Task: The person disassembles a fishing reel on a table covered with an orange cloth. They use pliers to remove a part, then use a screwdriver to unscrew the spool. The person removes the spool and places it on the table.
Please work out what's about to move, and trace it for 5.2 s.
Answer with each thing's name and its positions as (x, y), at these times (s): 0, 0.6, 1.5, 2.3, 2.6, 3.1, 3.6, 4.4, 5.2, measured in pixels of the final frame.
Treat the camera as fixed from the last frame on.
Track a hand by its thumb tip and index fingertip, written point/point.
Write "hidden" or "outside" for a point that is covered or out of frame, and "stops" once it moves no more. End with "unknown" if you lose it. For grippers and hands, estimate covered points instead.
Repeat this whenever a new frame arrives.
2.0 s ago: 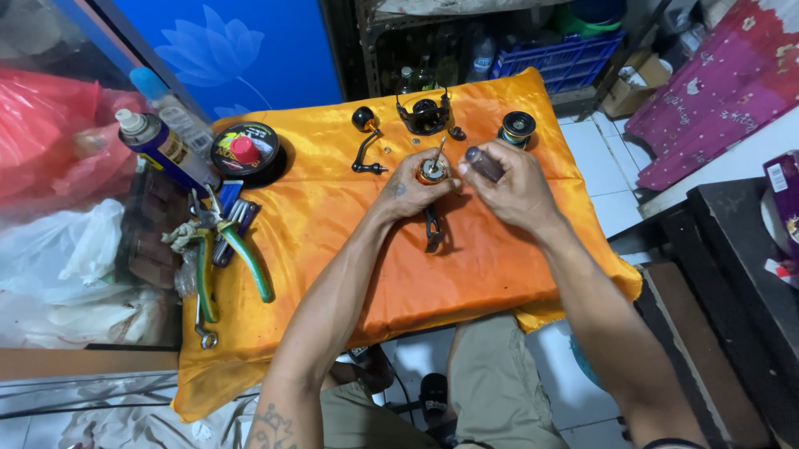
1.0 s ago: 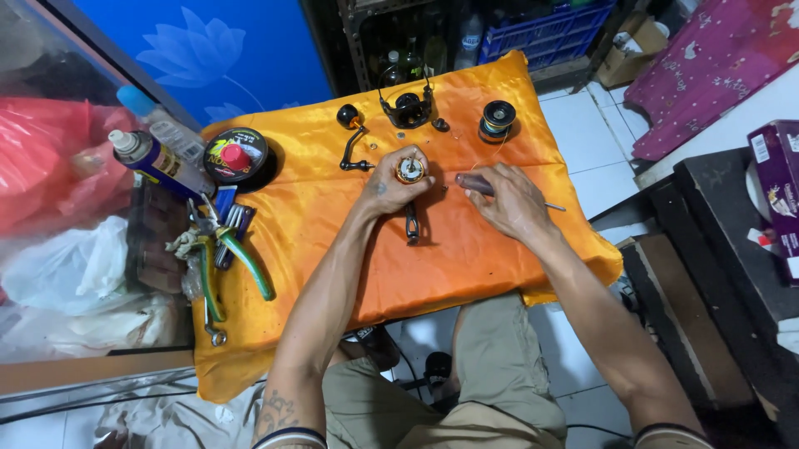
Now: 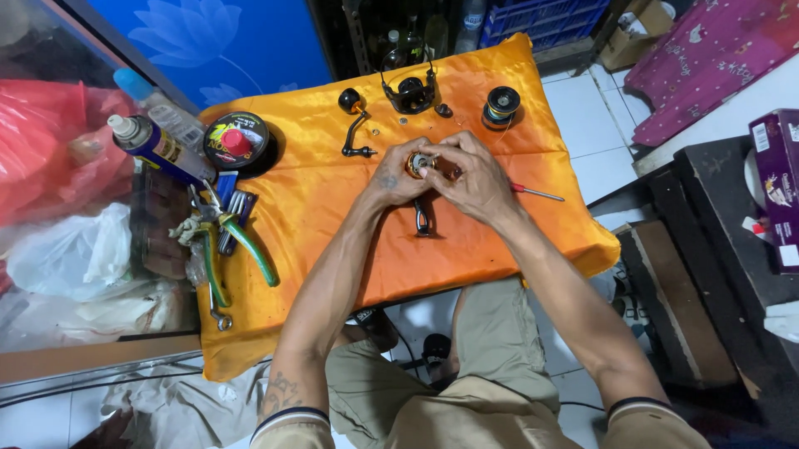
black fishing reel body: (422, 181) (421, 182) (416, 178) (411, 199) (411, 200) (407, 201) stops
small silver retainer plate: (422, 162) (423, 164) (474, 192) (476, 204) (464, 209) (464, 221) (460, 223) (399, 192) (398, 192)
orange-gold reel collar ring: (419, 165) (419, 166) (414, 161) (407, 184) (407, 185) (403, 187) stops
left hand: (441, 173)/(434, 164) (444, 174)/(431, 166) (440, 171)/(432, 161) (443, 191)/(428, 182) (442, 193)/(425, 184) (435, 195)/(422, 183) (433, 193)/(420, 180) (435, 192)/(420, 172) (430, 184)/(415, 176)
right hand: (428, 175)/(426, 149) (431, 169)/(422, 155) (480, 195)/(480, 182) (472, 208)/(473, 200) (471, 213)/(470, 208) (470, 223)/(471, 223) (465, 225)/(466, 224) (401, 180)/(394, 171) (410, 188)/(396, 181)

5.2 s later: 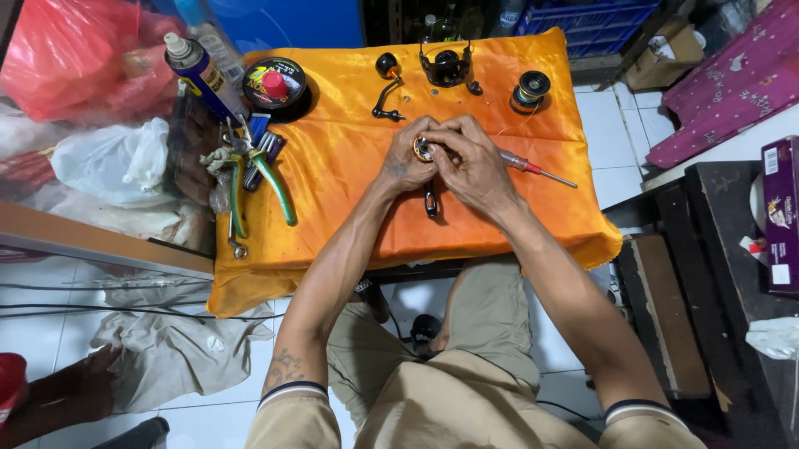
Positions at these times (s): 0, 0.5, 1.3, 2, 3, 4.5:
small silver retainer plate: (424, 148) (424, 139) (419, 138) (417, 140) (404, 148) (411, 120)
orange-gold reel collar ring: (424, 150) (424, 140) (418, 138) (417, 136) (389, 133) (407, 128)
left hand: (453, 150)/(440, 141) (449, 158)/(442, 137) (373, 174)/(435, 133) (368, 179)/(432, 128) (343, 174)/(399, 118) (393, 134)/(398, 112)
right hand: (436, 147)/(425, 137) (454, 159)/(456, 130) (420, 162)/(432, 142) (420, 160)/(432, 140) (399, 155)/(410, 133) (412, 133)/(410, 103)

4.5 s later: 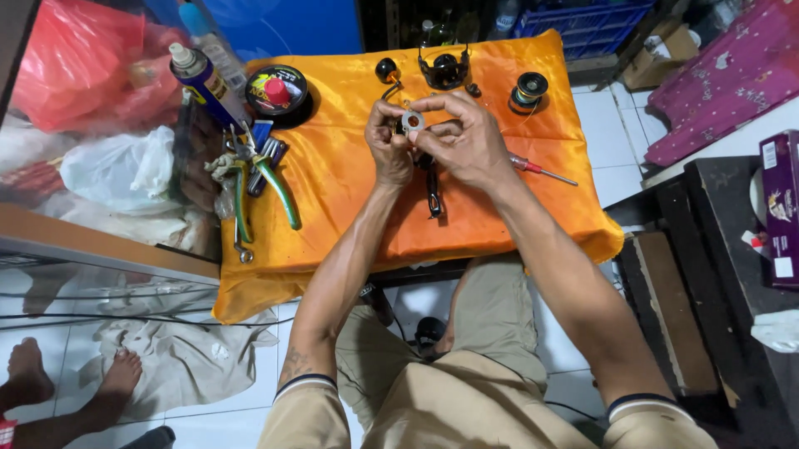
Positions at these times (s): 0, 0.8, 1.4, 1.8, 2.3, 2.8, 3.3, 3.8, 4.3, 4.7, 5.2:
black fishing reel body: (422, 157) (428, 160) (385, 175) (383, 181) (383, 179) (383, 179) (382, 179) (380, 179) (381, 179) (394, 178) (446, 191)
small silver retainer plate: (413, 122) (489, 128) (430, 144) (430, 147) (437, 149) hidden hidden hidden hidden hidden hidden
orange-gold reel collar ring: (409, 131) (487, 140) (432, 151) (436, 152) stops
left hand: (396, 136)/(399, 116) (362, 150)/(410, 132) (305, 187)/(355, 167) (307, 180)/(358, 167) (308, 176)/(359, 165) (309, 171)/(360, 163) (309, 172)/(360, 164) (309, 172)/(360, 165) (311, 171)/(361, 165) (319, 183)/(374, 166) (392, 192)/(454, 173)
right hand: (415, 135)/(412, 105) (485, 140)/(489, 118) (429, 157)/(430, 134) (431, 159)/(431, 136) (435, 164)/(436, 136) (435, 154)/(431, 145) (437, 145)/(433, 143) (439, 140)/(434, 137) (434, 157)/(431, 153) (425, 200)/(422, 176) (431, 204)/(438, 175)

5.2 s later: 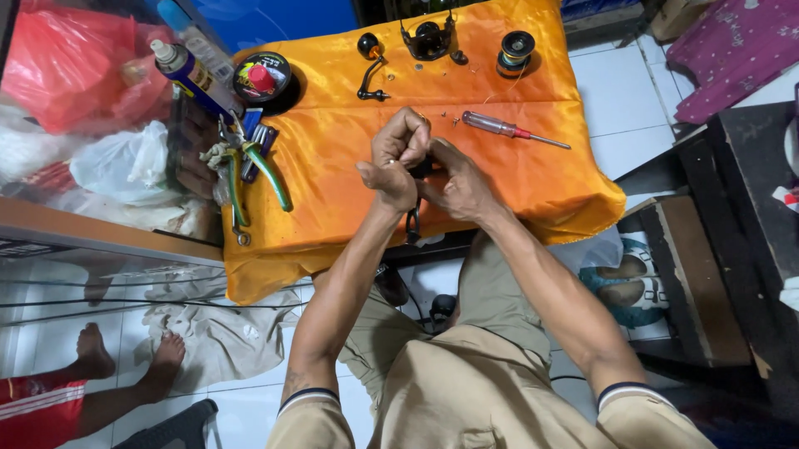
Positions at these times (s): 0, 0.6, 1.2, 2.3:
black fishing reel body: (421, 166) (442, 164) (436, 176) (433, 183)
left hand: (352, 169)/(424, 147) (450, 196)/(443, 140) (445, 207)/(444, 163) (444, 193)/(440, 161)
right hand: (413, 180)/(419, 150) (437, 179)/(442, 140) (432, 196)/(433, 153) (449, 198)/(449, 173)

